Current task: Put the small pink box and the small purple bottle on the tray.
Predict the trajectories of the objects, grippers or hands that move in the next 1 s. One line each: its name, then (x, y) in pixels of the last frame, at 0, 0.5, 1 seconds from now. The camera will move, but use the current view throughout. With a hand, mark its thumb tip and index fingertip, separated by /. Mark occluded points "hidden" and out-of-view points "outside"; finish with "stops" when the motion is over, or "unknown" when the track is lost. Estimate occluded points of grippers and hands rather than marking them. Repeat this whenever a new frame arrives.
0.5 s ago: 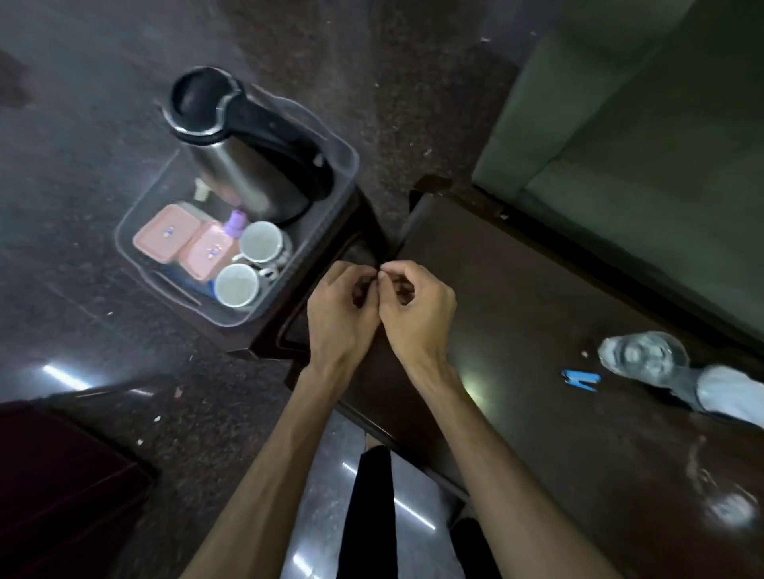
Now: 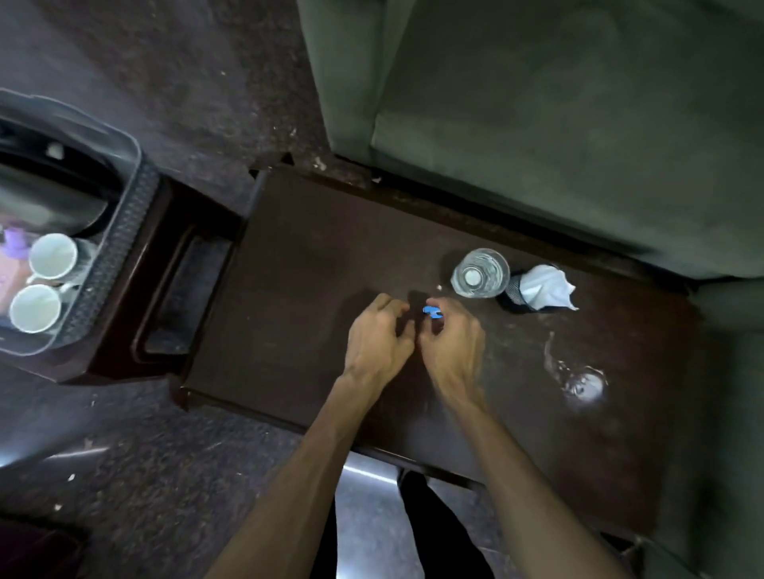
small blue clothes peg: (432, 312) (405, 322) (129, 276)
left hand: (409, 323)/(407, 312) (368, 339)/(367, 320) (125, 292)/(121, 282)
right hand: (430, 320)/(429, 299) (398, 324)/(405, 317) (118, 284)/(118, 283)

